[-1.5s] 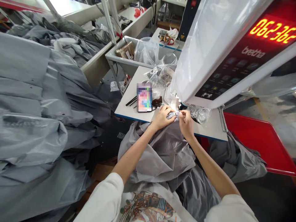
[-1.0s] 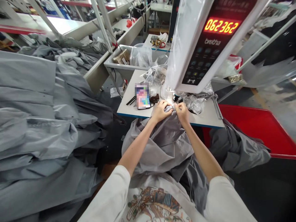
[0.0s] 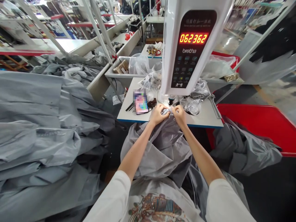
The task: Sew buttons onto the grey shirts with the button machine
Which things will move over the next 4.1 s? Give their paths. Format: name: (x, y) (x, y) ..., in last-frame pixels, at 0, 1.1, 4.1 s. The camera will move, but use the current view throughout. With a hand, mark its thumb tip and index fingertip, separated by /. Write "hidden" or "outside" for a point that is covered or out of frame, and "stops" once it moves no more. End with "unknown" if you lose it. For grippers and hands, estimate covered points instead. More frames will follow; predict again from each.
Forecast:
grey shirt: (164, 152) (171, 152) (183, 184)
left hand: (168, 113)/(167, 110) (163, 128)/(157, 127) (161, 170)/(160, 158)
right hand: (172, 107)/(174, 112) (176, 127)/(177, 127) unknown

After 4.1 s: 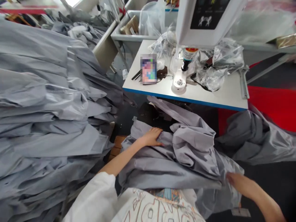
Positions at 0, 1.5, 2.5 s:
grey shirt: (181, 157) (173, 155) (166, 155)
left hand: (163, 143)/(163, 132) (145, 140)/(146, 138) (108, 158)/(106, 168)

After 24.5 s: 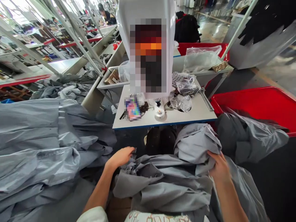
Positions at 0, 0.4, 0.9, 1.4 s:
left hand: (136, 154)/(140, 151) (184, 160)/(177, 138) (166, 141)/(171, 141) (174, 135)/(172, 143)
right hand: (200, 155)/(199, 145) (182, 159)/(174, 146) (181, 143)/(177, 139) unknown

